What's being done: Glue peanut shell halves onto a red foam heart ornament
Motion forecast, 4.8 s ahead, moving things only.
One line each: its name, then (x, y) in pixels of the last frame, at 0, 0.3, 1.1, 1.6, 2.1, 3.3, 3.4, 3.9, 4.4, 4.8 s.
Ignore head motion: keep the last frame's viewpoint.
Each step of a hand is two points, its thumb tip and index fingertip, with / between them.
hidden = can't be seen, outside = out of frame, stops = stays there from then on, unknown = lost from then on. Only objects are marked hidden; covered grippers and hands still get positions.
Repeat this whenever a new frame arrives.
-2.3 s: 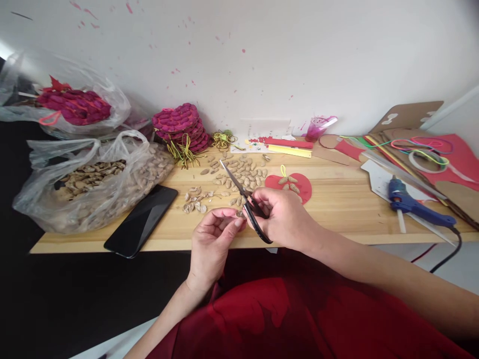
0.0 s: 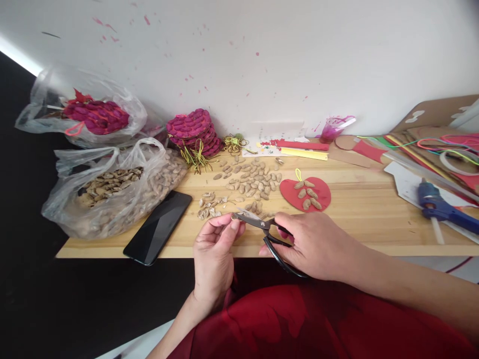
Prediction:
black-handled scissors: (266, 226) (267, 227) (260, 231) (253, 230) (251, 221) (255, 227) (254, 226) (248, 210) (247, 211) (250, 205)
peanut shell half: (237, 216) (237, 218) (228, 226) (223, 227) (218, 220) (228, 229) (228, 228) (231, 226) (245, 235) (245, 232)
left hand: (237, 222)/(228, 218) (236, 222)/(229, 217) (226, 229)/(221, 217) (223, 231)/(221, 218) (216, 225)/(213, 215) (227, 232)/(221, 215) (226, 231)/(221, 215) (230, 233)/(222, 222) (242, 237)/(237, 233) (243, 237)/(237, 226)
right hand: (264, 245)/(287, 240) (265, 247)/(288, 240) (260, 249)/(284, 240) (250, 252)/(275, 239) (248, 243)/(274, 231) (253, 246)/(280, 235) (251, 242)/(280, 233) (239, 237)/(247, 234) (247, 234)/(258, 233) (246, 231)/(252, 228)

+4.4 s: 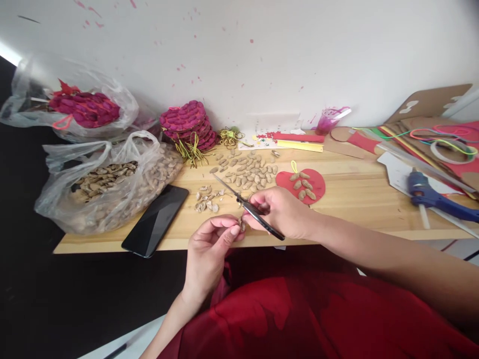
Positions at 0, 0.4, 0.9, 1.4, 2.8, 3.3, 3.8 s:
black-handled scissors: (243, 202) (247, 196) (248, 198) (265, 209) (335, 179) (351, 150) (354, 140)
peanut shell half: (242, 225) (241, 222) (238, 219) (228, 214) (225, 224) (226, 223) (228, 222)
left hand: (239, 227)/(234, 224) (240, 227)/(234, 217) (235, 222)/(228, 214) (225, 218)/(221, 211) (221, 231)/(220, 223) unknown
right hand: (243, 224)/(254, 223) (242, 221)/(249, 218) (240, 223)/(251, 221) (265, 231)/(281, 224) (332, 190)/(342, 198) (356, 159)/(362, 163) (354, 145)/(367, 152)

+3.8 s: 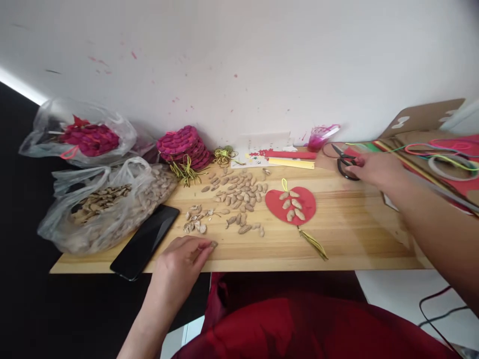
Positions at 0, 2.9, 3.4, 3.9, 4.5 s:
peanut shell half: (213, 244) (259, 217) stops
left hand: (209, 248)/(209, 246) (217, 219)/(216, 212) (209, 214)/(212, 214) (199, 182)/(204, 171) (213, 178)/(220, 176)

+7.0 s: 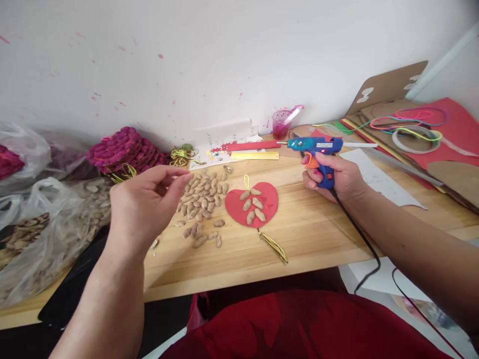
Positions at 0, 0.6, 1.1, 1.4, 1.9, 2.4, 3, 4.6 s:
blue hot glue gun: (317, 148) (313, 148) (312, 148) (311, 148) (311, 148) (310, 148) (310, 151) (306, 162)
right hand: (315, 154)/(308, 161) (313, 153)/(304, 162) (311, 155)/(305, 162) (311, 154)/(303, 164) (309, 155)/(302, 164) (308, 156)/(301, 165) (306, 160)/(298, 168) (299, 175)/(296, 180)

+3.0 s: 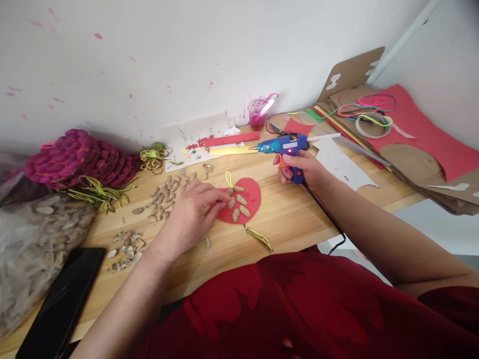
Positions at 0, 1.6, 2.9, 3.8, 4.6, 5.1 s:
blue hot glue gun: (286, 147) (283, 159) (286, 159) (286, 157) (302, 162) (326, 191)
peanut shell half: (245, 210) (245, 210) (245, 210) (245, 210) (248, 215) (256, 203)
left hand: (226, 203)/(231, 204) (248, 251)/(227, 247) (233, 220)/(238, 211) (243, 211)/(247, 211) (246, 211)/(246, 216) (254, 202)/(253, 203)
right hand: (283, 156)/(277, 163) (277, 172)/(275, 176) (280, 171)/(278, 176) (281, 171)/(277, 173) (300, 172)/(291, 179) (326, 203)/(308, 212)

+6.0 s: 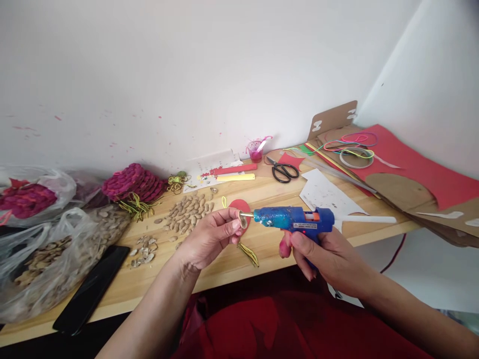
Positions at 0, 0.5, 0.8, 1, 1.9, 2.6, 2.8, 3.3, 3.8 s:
blue hot glue gun: (296, 220) (295, 220) (293, 219) (293, 216) (287, 214) (292, 224) stops
peanut shell half: (242, 220) (243, 222) (244, 223) (243, 222) (242, 220) (232, 211) stops
left hand: (243, 223)/(242, 221) (243, 224)/(244, 223) (245, 226)/(244, 226) (244, 225)/(242, 228) (243, 221)/(243, 225) (233, 216)/(236, 216) stops
right hand: (290, 233)/(289, 254) (287, 233)/(285, 249) (287, 231)/(284, 251) (287, 228)/(283, 249) (280, 225)/(279, 245) (282, 236)/(282, 250) (282, 239)/(285, 253) stops

